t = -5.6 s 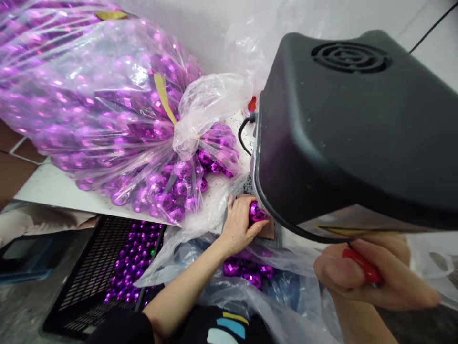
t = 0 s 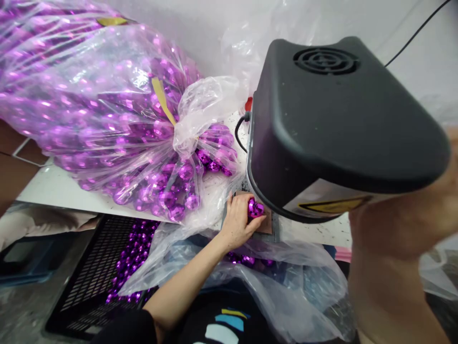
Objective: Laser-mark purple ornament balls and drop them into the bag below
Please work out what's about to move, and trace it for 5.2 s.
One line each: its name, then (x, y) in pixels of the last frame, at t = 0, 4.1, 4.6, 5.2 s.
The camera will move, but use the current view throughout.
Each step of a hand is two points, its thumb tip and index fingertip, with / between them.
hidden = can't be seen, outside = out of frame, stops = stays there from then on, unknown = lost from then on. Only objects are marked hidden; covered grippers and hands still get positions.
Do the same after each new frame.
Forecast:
open clear plastic bag: (254, 275) (245, 285) (253, 286) (256, 288)
left hand: (263, 215)/(259, 201) (202, 278)/(210, 274) (223, 244)/(225, 239) (226, 224)/(235, 231)
right hand: (404, 155)/(368, 162) (295, 253)/(292, 256) (287, 244)/(294, 248) (285, 237)/(294, 245)

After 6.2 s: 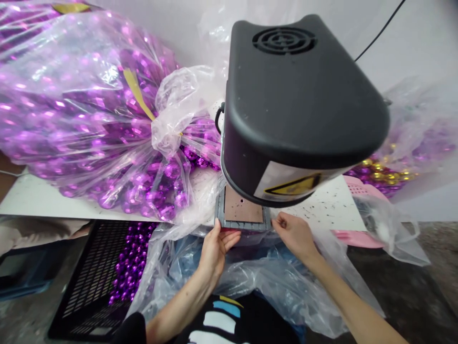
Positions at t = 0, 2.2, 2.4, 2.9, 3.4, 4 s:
open clear plastic bag: (254, 271) (239, 267) stops
left hand: (219, 218)/(230, 225) (149, 189)/(131, 178) (163, 191)/(159, 179) (191, 177)/(199, 161) (206, 203)/(212, 182) (121, 226)/(112, 212)
right hand: (270, 219)/(278, 221) (254, 295)/(239, 274) (235, 295)/(224, 282) (227, 300)/(213, 286) (267, 279)/(256, 250) (274, 276)/(261, 248)

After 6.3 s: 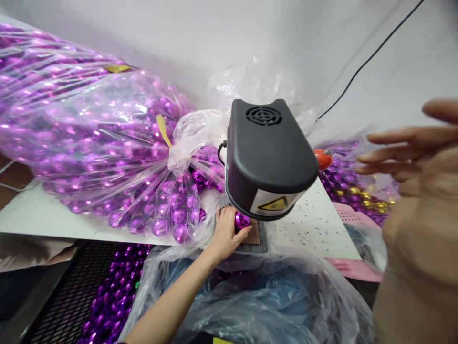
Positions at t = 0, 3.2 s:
red-handled press lever: (323, 160) (351, 168)
purple ornament ball: (242, 220) (223, 288)
left hand: (248, 225)/(244, 214) (203, 183)/(197, 170)

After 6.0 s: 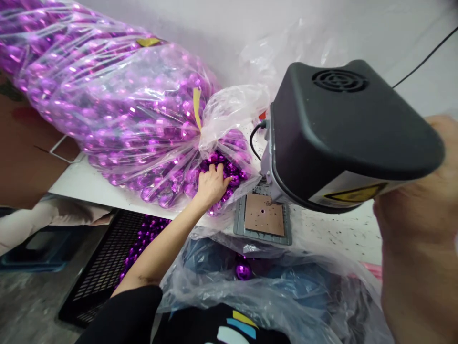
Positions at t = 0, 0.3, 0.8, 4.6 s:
purple ornament ball: hidden (222, 197) (240, 202) (270, 270)
left hand: (233, 176)/(223, 166) (229, 199)/(223, 186) (247, 209)/(238, 188) (237, 184)/(231, 170)

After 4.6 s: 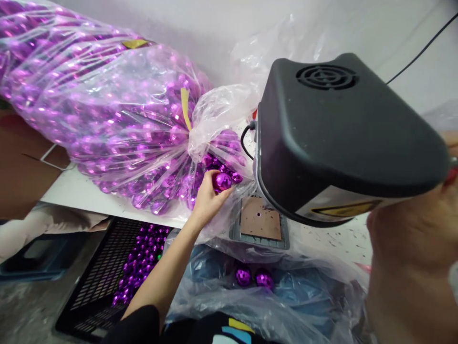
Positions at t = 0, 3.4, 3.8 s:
purple ornament ball: (223, 183) (254, 245) (244, 282)
left hand: (230, 188)/(224, 174) (239, 193)/(243, 183) (243, 181)/(240, 173)

